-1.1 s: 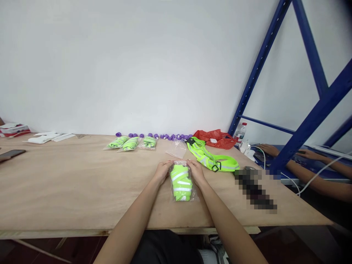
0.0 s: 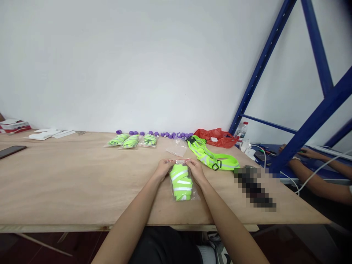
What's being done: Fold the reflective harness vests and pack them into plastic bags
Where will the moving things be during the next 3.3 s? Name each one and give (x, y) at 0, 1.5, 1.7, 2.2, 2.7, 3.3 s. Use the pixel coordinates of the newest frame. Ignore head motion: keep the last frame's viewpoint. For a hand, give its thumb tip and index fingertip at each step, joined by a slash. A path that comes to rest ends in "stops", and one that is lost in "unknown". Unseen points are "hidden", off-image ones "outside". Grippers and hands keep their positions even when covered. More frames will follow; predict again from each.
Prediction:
neon vest packed in clear plastic bag: (181, 181) (161, 143) stops
neon reflective harness vest with black buckles: (211, 156) (211, 156) (208, 155) (206, 155) (199, 159) (203, 170)
left hand: (178, 161)/(177, 163) (164, 156)/(163, 159) (164, 154)/(164, 151) (161, 157)/(163, 152) (177, 171)/(178, 162) (174, 173)/(176, 162)
right hand: (184, 160)/(184, 162) (186, 158)/(184, 163) (195, 158)/(197, 154) (201, 164)/(210, 158) (202, 165)/(201, 173) (214, 177)/(208, 180)

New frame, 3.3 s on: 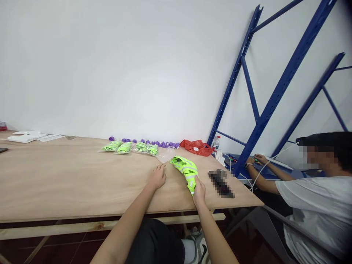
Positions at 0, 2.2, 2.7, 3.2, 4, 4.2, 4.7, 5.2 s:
neon reflective harness vest with black buckles: (187, 170) (157, 181) (159, 169) (162, 183) (172, 187) (172, 186) (169, 185) (161, 192)
left hand: (164, 174)/(166, 166) (135, 153)/(143, 164) (141, 141)/(152, 153) (170, 162)/(173, 169) (186, 177)/(186, 183) (181, 170)/(180, 182) (167, 185)/(159, 189) (153, 174)/(135, 178)
right hand: (194, 174)/(191, 178) (183, 180)/(184, 180) (180, 173)/(180, 177) (181, 172)/(181, 171) (187, 174)/(186, 177) (190, 173)/(190, 176) (192, 173)/(192, 176) (219, 159)/(221, 163)

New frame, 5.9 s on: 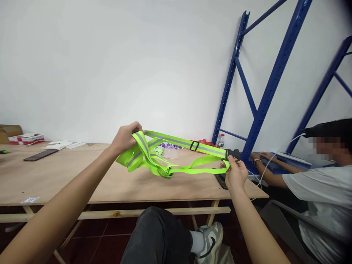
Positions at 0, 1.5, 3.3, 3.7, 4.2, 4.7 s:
neon reflective harness vest with black buckles: (162, 157) (166, 166) (177, 168) (177, 168) (177, 168) (164, 169)
left hand: (144, 135)/(142, 134) (156, 128)/(163, 137) (155, 158)/(154, 155) (163, 170)/(160, 168) (153, 158)/(154, 162) (120, 148)/(124, 152)
right hand: (228, 155)/(233, 162) (197, 167)/(201, 164) (183, 161)/(182, 164) (183, 163)/(183, 163) (184, 162)/(183, 164) (181, 164)/(181, 164)

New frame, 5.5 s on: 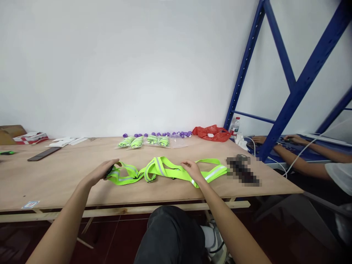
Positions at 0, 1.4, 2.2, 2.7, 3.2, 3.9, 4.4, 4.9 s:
neon reflective harness vest with black buckles: (164, 170) (169, 175) (165, 168) (164, 164) (166, 165) (167, 169) (168, 170) (180, 174)
left hand: (120, 160)/(121, 166) (160, 181)/(164, 175) (161, 163)/(160, 164) (161, 155)/(155, 162) (162, 148)/(161, 153) (162, 154)/(164, 152) (163, 158)/(171, 153) (164, 171)/(178, 172)
right hand: (181, 164)/(181, 164) (177, 170)/(176, 166) (179, 166)/(178, 163) (184, 163)/(182, 165) (186, 168)/(185, 168) (188, 164)/(182, 162) (183, 160)/(181, 164) (180, 158)/(180, 155)

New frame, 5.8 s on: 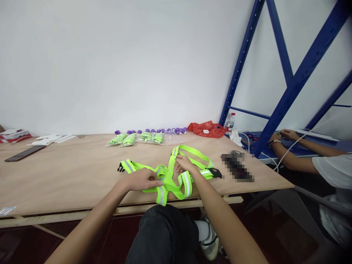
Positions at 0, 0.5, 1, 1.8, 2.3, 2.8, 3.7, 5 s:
neon reflective harness vest with black buckles: (171, 177) (170, 177) (170, 179) (171, 177) (168, 175) (170, 179) outside (163, 252)
left hand: (163, 184)/(155, 189) (158, 200)/(155, 192) (153, 191)/(149, 206) (158, 177)/(160, 177) (150, 173)/(149, 171) (143, 138)/(137, 141) unknown
right hand: (172, 158)/(173, 161) (173, 159)/(173, 161) (178, 160)/(176, 156) (179, 163)/(176, 158) (179, 166)/(176, 163) (180, 175)/(177, 173) (162, 233)/(170, 218) (186, 159)/(181, 152)

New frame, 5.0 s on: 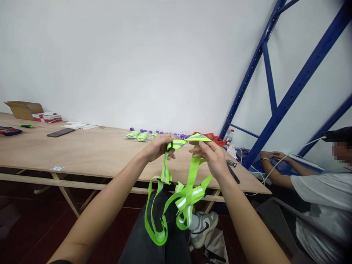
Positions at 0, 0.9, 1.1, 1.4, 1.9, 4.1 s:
neon reflective harness vest with black buckles: (180, 183) (175, 175) (176, 167) (173, 162) (170, 146) (165, 160)
black smartphone: (233, 172) (233, 172) (233, 172) (233, 172) (233, 172) (217, 173)
left hand: (177, 139)/(174, 145) (176, 117)/(165, 123) (158, 106)/(149, 112) (146, 103)/(140, 107) (137, 73)/(137, 82) (154, 170)/(153, 161)
right hand: (197, 142)/(192, 141) (191, 154)/(189, 158) (190, 167)/(189, 161) (197, 158)/(199, 164) (198, 150)/(197, 152) (216, 168)/(220, 164)

